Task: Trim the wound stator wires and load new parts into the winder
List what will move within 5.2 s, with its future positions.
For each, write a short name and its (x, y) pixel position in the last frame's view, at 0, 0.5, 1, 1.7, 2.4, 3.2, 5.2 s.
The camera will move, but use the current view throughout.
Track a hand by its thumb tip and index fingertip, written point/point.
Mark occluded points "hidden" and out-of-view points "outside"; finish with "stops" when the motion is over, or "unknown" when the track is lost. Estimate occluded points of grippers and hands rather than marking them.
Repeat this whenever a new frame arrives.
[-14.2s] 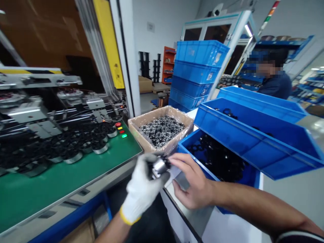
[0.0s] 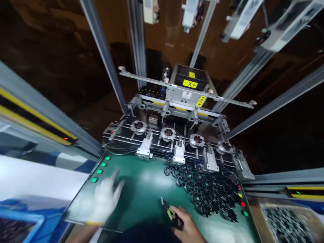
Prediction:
wire cutters with black and green handles: (171, 213) (165, 195) stops
copper-wound stator: (168, 132) (168, 132) (168, 132) (168, 132) (168, 132) (168, 132) (161, 143)
left hand: (121, 178)/(122, 172) (140, 123)/(137, 120) (148, 122)/(145, 119) (171, 130)/(168, 128) unknown
right hand: (175, 227)/(171, 208) (166, 209)/(168, 196) (167, 207)/(167, 196) (164, 208)/(167, 196) (158, 209)/(163, 194) (158, 193)/(160, 187) (158, 153)/(158, 151)

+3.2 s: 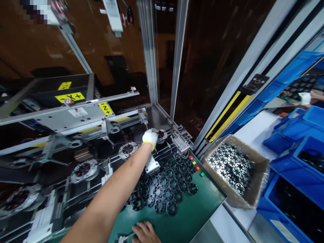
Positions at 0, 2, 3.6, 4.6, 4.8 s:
copper-wound stator: (18, 199) (37, 193) outside stops
copper-wound stator: (84, 169) (67, 203) hidden outside outside
copper-wound stator: (128, 148) (128, 148) (131, 147) outside outside
copper-wound stator: (161, 134) (161, 134) (161, 134) (142, 179) outside
left hand: (162, 131)/(159, 131) (32, 189)/(26, 191) (137, 152)/(132, 151) outside outside
right hand: (127, 240)/(130, 228) (63, 223)/(68, 215) (168, 167)/(162, 159) (142, 187)/(143, 186) outside

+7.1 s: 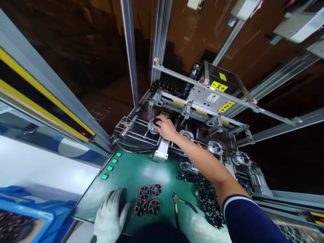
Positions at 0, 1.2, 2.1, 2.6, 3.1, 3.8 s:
unwound black stator: hidden hidden (203, 192) (170, 201) (191, 132) (186, 135)
left hand: (127, 202)/(120, 190) (155, 140)/(155, 130) (171, 151)/(164, 134) (169, 205)/(167, 185) (124, 201)/(119, 189) (125, 200)/(121, 189)
right hand: (156, 127)/(154, 126) (169, 198)/(160, 189) (203, 199)/(197, 196) (173, 210)/(172, 209) (191, 137)/(188, 136) (190, 142)/(186, 140)

